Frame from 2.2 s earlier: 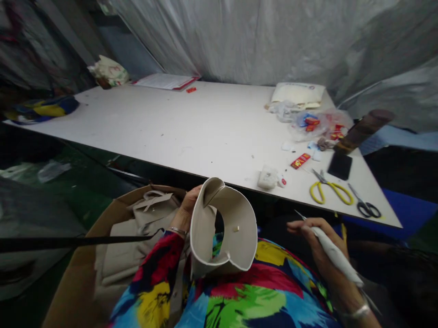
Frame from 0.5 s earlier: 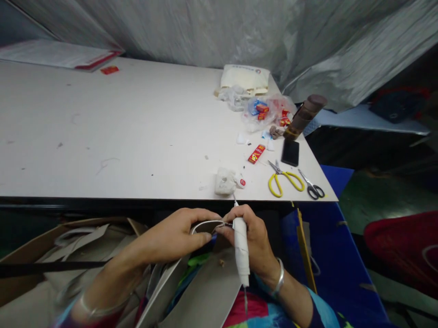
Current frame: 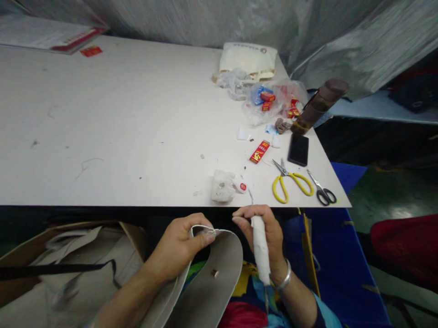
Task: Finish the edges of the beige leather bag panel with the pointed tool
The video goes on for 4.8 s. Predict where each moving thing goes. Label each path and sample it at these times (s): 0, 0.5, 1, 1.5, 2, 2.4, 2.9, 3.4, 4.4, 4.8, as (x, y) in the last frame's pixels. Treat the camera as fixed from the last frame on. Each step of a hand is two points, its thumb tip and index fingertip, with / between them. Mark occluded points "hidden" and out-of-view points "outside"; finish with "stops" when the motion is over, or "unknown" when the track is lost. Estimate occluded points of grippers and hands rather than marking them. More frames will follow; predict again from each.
beige leather bag panel: (202, 282) (199, 255) (197, 245) stops
white wrapped pointed tool: (261, 250) (251, 203) (255, 200) (252, 226) (248, 226) (248, 224) (245, 227) (243, 226) stops
small white glue bottle with red label: (241, 187) (241, 185) (243, 181) (239, 200) (236, 199) (236, 198) (234, 197) (233, 195) stops
left hand: (216, 233)/(211, 239) (204, 214)/(199, 220) (200, 207)/(196, 214) stops
right hand: (239, 217)/(242, 217) (243, 189)/(240, 179) (245, 187)/(245, 181) (239, 208)/(239, 198) (238, 207)/(235, 197) (239, 205)/(234, 196) (240, 206)/(233, 197) (242, 204)/(232, 197) stops

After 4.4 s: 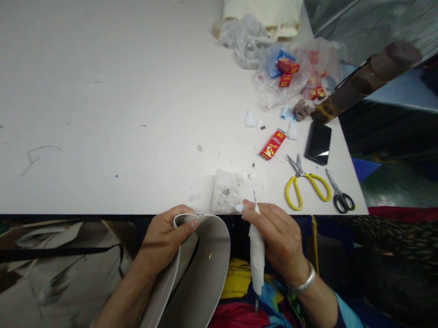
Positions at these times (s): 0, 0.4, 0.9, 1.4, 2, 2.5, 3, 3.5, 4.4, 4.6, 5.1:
beige leather bag panel: (193, 272) (193, 273) (193, 273) (193, 275) (193, 275) (192, 287) (196, 302) (198, 308) (200, 314) (200, 315) (191, 311)
white wrapped pointed tool: (257, 257) (257, 256) (258, 257) (266, 253) (261, 209) (295, 240) (282, 239) (277, 234) (270, 226) (264, 221) (284, 234)
small white glue bottle with red label: (242, 208) (242, 208) (241, 208) (243, 207) (244, 186) stops
left hand: (200, 220)/(194, 226) (200, 220)/(194, 226) (200, 220)/(195, 225) (199, 219)/(195, 225) (199, 219)/(194, 224) (203, 225)/(199, 228) (213, 236)/(207, 236) (218, 239)/(212, 240) (226, 251)/(222, 251) (229, 255)/(224, 253) (206, 235)/(200, 232)
right hand: (254, 219)/(242, 213) (254, 219)/(242, 214) (253, 218)/(243, 215) (252, 216)/(247, 212) (247, 190)/(247, 183) (263, 211)/(257, 200) (246, 220)/(247, 215) (245, 218)/(245, 213) (238, 229)/(237, 238) (236, 228)/(238, 240) (252, 215)/(248, 215)

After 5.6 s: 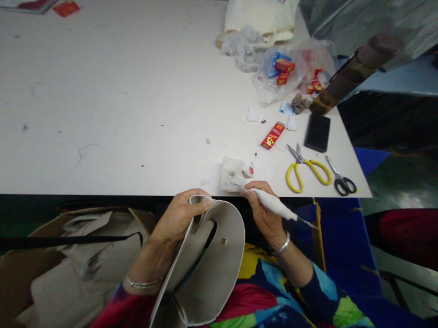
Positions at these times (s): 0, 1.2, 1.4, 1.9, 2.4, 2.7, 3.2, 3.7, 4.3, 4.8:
beige leather bag panel: (204, 261) (205, 265) (202, 269) (205, 287) (204, 318) outside outside (168, 314) (164, 271) (159, 276)
white wrapped pointed tool: (274, 204) (265, 198) (259, 240) (254, 243) (258, 260) (260, 264) (249, 297) (296, 320) (221, 291) (211, 282)
left hand: (216, 203)/(209, 202) (220, 204)/(214, 204) (218, 205)/(211, 203) (220, 216)/(215, 215) (224, 234)/(219, 232) (223, 248)/(222, 240) (217, 255)/(215, 247) (84, 264)/(88, 250) (83, 279)/(90, 265) (102, 290)/(94, 270)
right hand: (246, 190)/(245, 192) (231, 199)/(231, 202) (223, 223)/(220, 221) (227, 225)/(226, 218) (217, 254)/(230, 238) (219, 257)/(231, 242) (224, 260)/(219, 269) (240, 272)/(250, 264) (204, 271)/(207, 264) (201, 261)/(200, 263)

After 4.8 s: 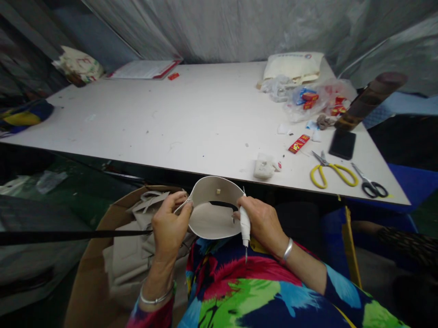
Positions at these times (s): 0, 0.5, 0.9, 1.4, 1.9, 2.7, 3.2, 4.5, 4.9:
beige leather bag panel: (215, 209) (210, 219) (206, 248) (207, 243) (203, 244) (242, 229) (243, 220) (239, 226) (243, 228)
white wrapped pointed tool: (245, 225) (250, 229) (254, 225) (254, 209) (274, 214) (305, 186) (299, 181) (293, 181) (287, 179)
left hand: (189, 202)/(185, 193) (183, 211)/(179, 202) (190, 188)/(193, 178) (236, 202)/(247, 195) (224, 189)/(221, 190) (264, 190)/(260, 194) (260, 187)/(257, 191) (260, 193)/(259, 195) (263, 196)/(262, 199)
right hand: (239, 211)/(239, 210) (243, 213)/(239, 214) (237, 217)/(242, 211) (244, 197)/(249, 193) (258, 196)/(266, 189) (283, 174)/(283, 175) (277, 172)/(277, 172) (271, 179)/(270, 186) (267, 179)/(270, 188)

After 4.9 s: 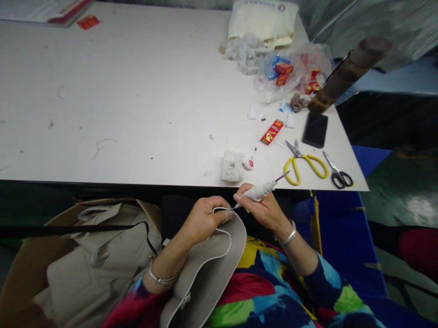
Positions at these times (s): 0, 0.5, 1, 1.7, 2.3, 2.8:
beige leather bag panel: (207, 269) (202, 263) (199, 263) (201, 264) (202, 269) (203, 270)
white wrapped pointed tool: (259, 191) (280, 195) (272, 193) (277, 193) (258, 195) (256, 194)
left hand: (232, 214)/(231, 216) (224, 207)/(223, 207) (219, 203)/(218, 203) (220, 206)/(218, 206) (222, 211)/(221, 211) (222, 209)/(221, 209)
right hand: (235, 195)/(239, 205) (253, 186)/(250, 192) (248, 180)/(247, 182) (246, 183)/(245, 185) (232, 199)/(234, 203) (231, 198)/(232, 203)

